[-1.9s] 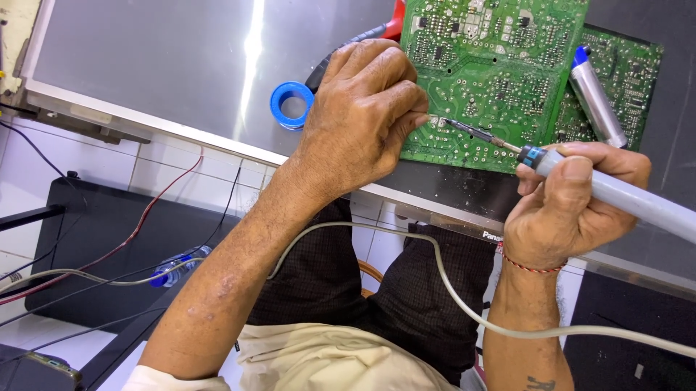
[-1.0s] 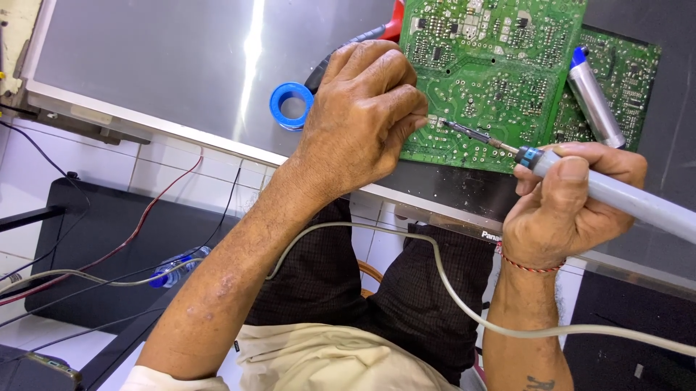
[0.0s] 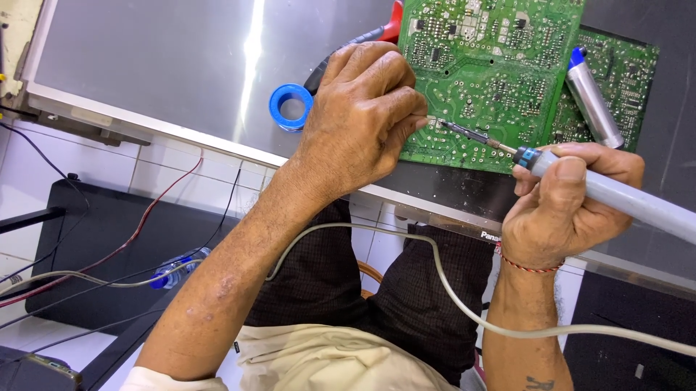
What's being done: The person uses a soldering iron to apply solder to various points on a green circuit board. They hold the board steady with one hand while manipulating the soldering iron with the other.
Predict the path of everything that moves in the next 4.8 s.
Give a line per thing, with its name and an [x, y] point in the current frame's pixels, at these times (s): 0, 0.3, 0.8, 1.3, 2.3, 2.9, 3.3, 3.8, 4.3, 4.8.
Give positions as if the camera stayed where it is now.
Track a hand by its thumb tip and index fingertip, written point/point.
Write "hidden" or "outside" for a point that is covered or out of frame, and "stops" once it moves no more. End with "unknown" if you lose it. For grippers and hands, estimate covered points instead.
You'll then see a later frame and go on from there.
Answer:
grey-handled soldering iron: [549, 166] [547, 169] [547, 169] [546, 169] [547, 168] [587, 173] [636, 199] [649, 192] [623, 193] [601, 195]
thin solder wire: [432, 118] [432, 116] [432, 118] [433, 118] [433, 117] [427, 88] [426, 82] [442, 76] [456, 120] [464, 138]
left hand: [431, 111]/[417, 112] [434, 109]/[419, 109] [433, 111]/[419, 112] [431, 109]/[418, 112] [434, 109]/[418, 104] [421, 91]/[413, 86] [401, 86]/[407, 95] [418, 90]/[427, 75] [447, 121]/[451, 114] [461, 133]/[448, 131]
right hand: [574, 162]/[568, 158] [573, 165]/[569, 160] [572, 164]/[568, 159] [570, 166]/[569, 160] [570, 163]/[569, 158] [625, 167]/[603, 166] [677, 199]/[636, 195] [682, 188]/[649, 190] [654, 188]/[634, 188] [626, 188]/[621, 190]

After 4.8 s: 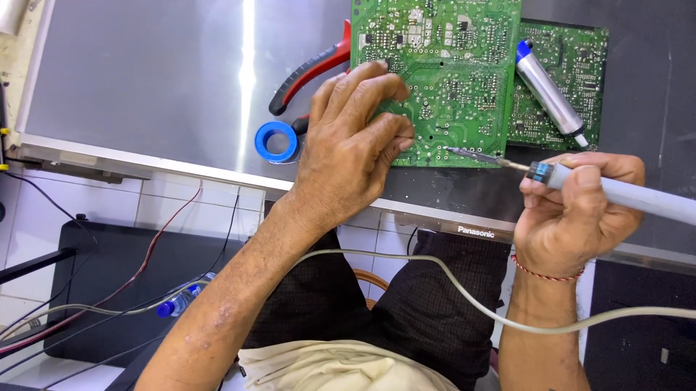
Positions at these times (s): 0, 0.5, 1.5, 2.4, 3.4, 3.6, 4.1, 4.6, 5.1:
thin solder wire: [418, 138] [424, 137] [425, 140] [426, 141] [427, 141] [427, 141] [427, 141] [430, 156] [431, 155]
left hand: [414, 133]/[402, 133] [413, 126]/[409, 131] [407, 129]/[408, 133] [415, 131]/[411, 137] [415, 130]/[412, 133] [414, 131]/[414, 137] [418, 131]/[416, 134] [412, 142]/[417, 149] [417, 141]/[417, 147]

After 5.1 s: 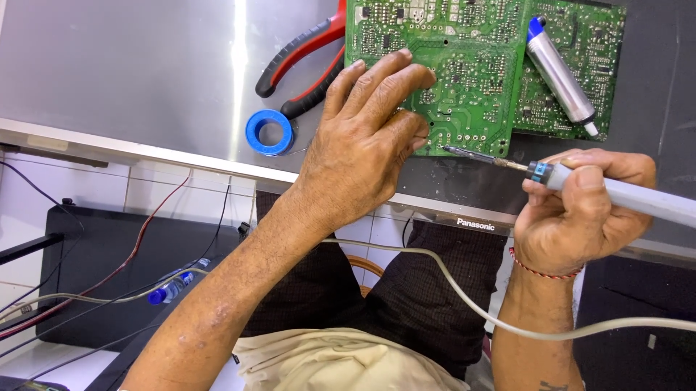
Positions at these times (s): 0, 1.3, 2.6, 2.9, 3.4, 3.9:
grey-handled soldering iron: [561, 178] [562, 178] [574, 181] [578, 186] [570, 181] [562, 179]
thin solder wire: [432, 144] [433, 145] [432, 135] [411, 142] [406, 144] [432, 138]
left hand: [417, 129]/[418, 135] [424, 132]/[417, 138] [426, 127]/[417, 124] [403, 128]/[414, 111] [406, 121]/[431, 104] [424, 122]/[418, 130]
right hand: [585, 167]/[582, 171] [586, 169]/[581, 169] [606, 174]/[594, 174] [611, 179]/[599, 181] [602, 173]/[595, 173] [590, 170]/[587, 172]

